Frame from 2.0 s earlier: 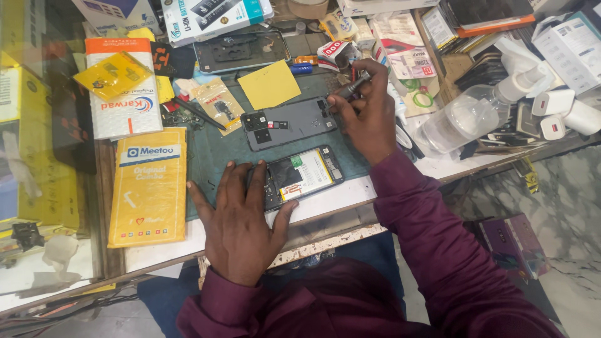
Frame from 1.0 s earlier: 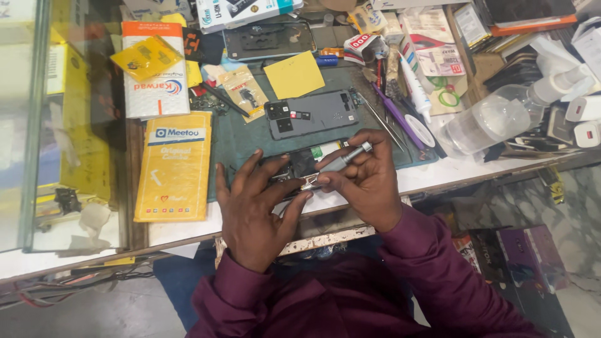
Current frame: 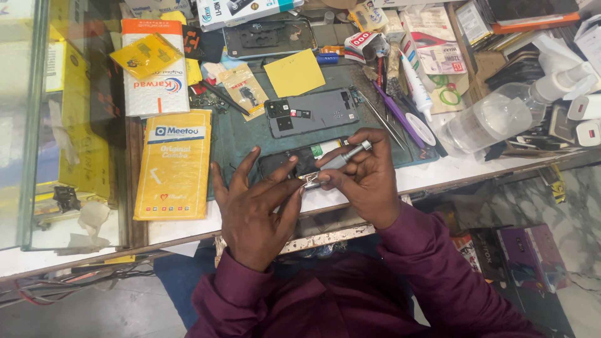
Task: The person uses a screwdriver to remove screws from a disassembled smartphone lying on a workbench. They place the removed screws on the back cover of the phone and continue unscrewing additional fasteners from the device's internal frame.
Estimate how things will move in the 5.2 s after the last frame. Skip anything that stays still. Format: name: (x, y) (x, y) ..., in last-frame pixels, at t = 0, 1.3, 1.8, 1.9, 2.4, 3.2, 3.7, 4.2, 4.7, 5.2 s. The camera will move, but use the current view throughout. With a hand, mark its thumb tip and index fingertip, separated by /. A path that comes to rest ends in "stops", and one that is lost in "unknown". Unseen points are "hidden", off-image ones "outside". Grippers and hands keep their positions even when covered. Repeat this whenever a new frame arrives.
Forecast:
silver precision screwdriver: (338, 162) (386, 157) (377, 160) (370, 163) (369, 162) (375, 161) (405, 110) (366, 91) stops
left hand: (299, 193)/(299, 184) (308, 192)/(277, 156) stops
right hand: (328, 172)/(353, 140) (368, 166)/(395, 127) (365, 180)/(375, 137) (368, 175)/(368, 142) (364, 174)/(365, 138) (369, 175)/(376, 130) (391, 118)/(430, 76) (353, 102)/(373, 59) stops

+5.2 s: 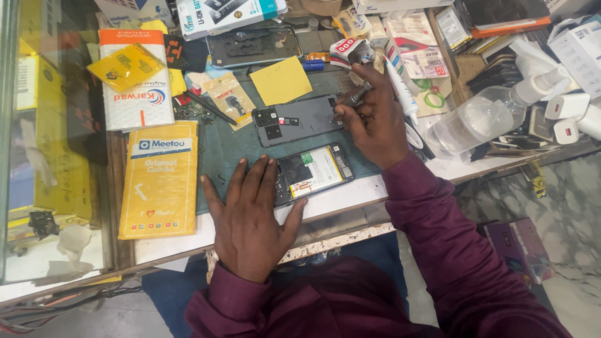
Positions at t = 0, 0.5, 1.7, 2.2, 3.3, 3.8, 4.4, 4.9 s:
silver precision screwdriver: (354, 97) (357, 96) (358, 94) (359, 95) (324, 157) (319, 166) (317, 173) (305, 136)
left hand: (303, 198)/(269, 163) (303, 198)/(269, 163) (302, 198)/(268, 164) (302, 198)/(268, 164) (295, 200)/(291, 186) (291, 198)/(291, 189) (292, 196)/(280, 176) (299, 196)/(274, 174)
right hand: (342, 108)/(360, 65) (347, 106)/(367, 63) (346, 99)/(368, 64) (349, 99)/(370, 63) (310, 170)/(327, 120) (309, 179)/(324, 132) (315, 185)/(323, 148) (299, 153)/(305, 104)

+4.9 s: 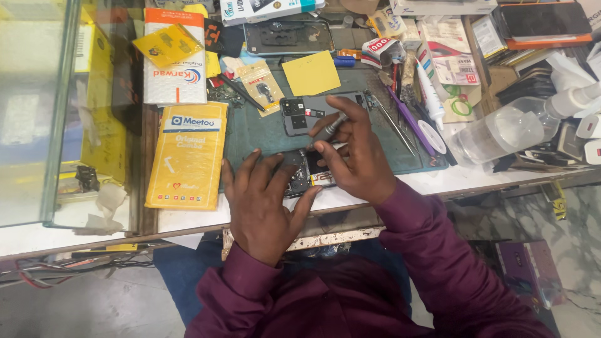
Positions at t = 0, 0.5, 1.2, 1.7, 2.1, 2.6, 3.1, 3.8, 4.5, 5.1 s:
silver precision screwdriver: (328, 131) (319, 132) (311, 125) (306, 125) (315, 128) (315, 128) (384, 86) (383, 83) (388, 82) (389, 82)
right hand: (320, 146)/(332, 98) (313, 145)/(318, 100) (304, 136)/(300, 95) (302, 141)/(294, 98) (302, 142)/(305, 101) (310, 144)/(309, 102) (374, 92)/(406, 52) (375, 85)/(403, 54) stops

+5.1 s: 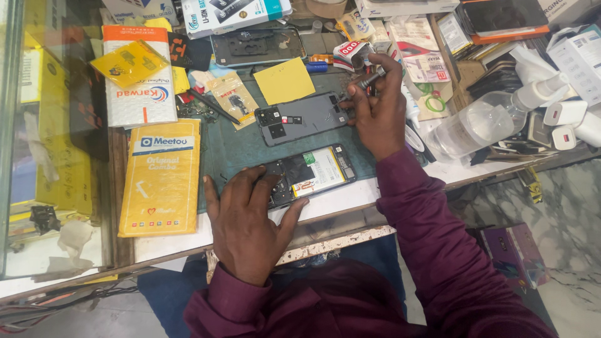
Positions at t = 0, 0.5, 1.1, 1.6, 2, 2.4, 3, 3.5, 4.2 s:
silver precision screwdriver: (363, 84) (360, 98) (322, 154) (317, 159) (312, 162) (313, 162) (313, 163) (313, 162) (314, 168)
left hand: (303, 201)/(273, 178) (304, 200)/(276, 178) (289, 193)/(280, 180) (287, 193)/(285, 183) (285, 192)/(284, 184) (285, 193)/(283, 185) (283, 193)/(283, 184) (283, 193)/(282, 183) (277, 193)/(274, 175)
right hand: (353, 87)/(373, 56) (349, 102)/(372, 67) (317, 162)/(332, 128) (313, 169)/(325, 134) (313, 170)/(319, 141) (313, 170)/(319, 140) (311, 173)/(315, 142) (311, 172)/(316, 135) (307, 182)/(306, 148)

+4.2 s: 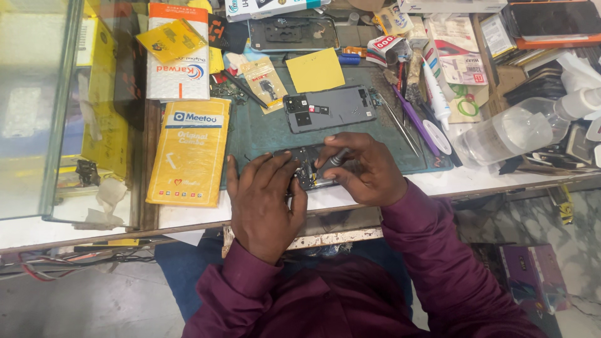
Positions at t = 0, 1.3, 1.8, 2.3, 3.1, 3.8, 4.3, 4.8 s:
silver precision screwdriver: (335, 161) (325, 164) (321, 167) (321, 171) (397, 87) (396, 97) (350, 162) (347, 162)
left hand: (296, 181)/(295, 163) (299, 181)/(297, 165) (297, 180)/(294, 165) (296, 184)/(294, 167) (312, 189)/(294, 166) (320, 187)/(299, 158) (309, 184)/(303, 175) (308, 185)/(306, 171)
right hand: (327, 173)/(330, 140) (320, 182)/(312, 137) (318, 186)/(308, 146) (317, 186)/(310, 143) (382, 93)/(410, 58) (381, 101)/(412, 67) (337, 172)/(366, 135) (335, 173)/(362, 134)

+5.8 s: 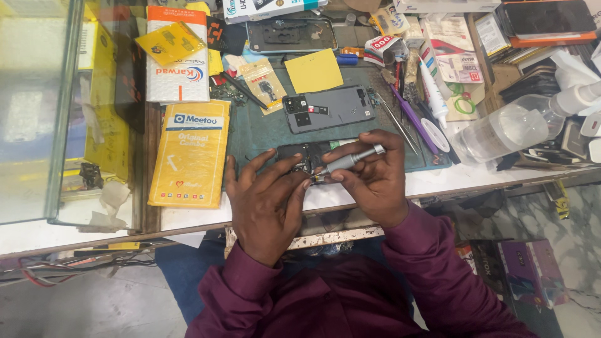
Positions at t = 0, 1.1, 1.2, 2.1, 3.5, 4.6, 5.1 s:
silver precision screwdriver: (347, 161) (326, 131) (325, 131) (327, 134) (322, 136) (384, 78) (384, 80)
left hand: (305, 183)/(307, 176) (304, 204)/(294, 180) stops
right hand: (338, 172)/(362, 135) (316, 144)/(325, 97) (316, 144)/(322, 98) (316, 146)/(314, 103) (313, 150)/(312, 108) (368, 88)/(399, 46) (366, 91)/(397, 48)

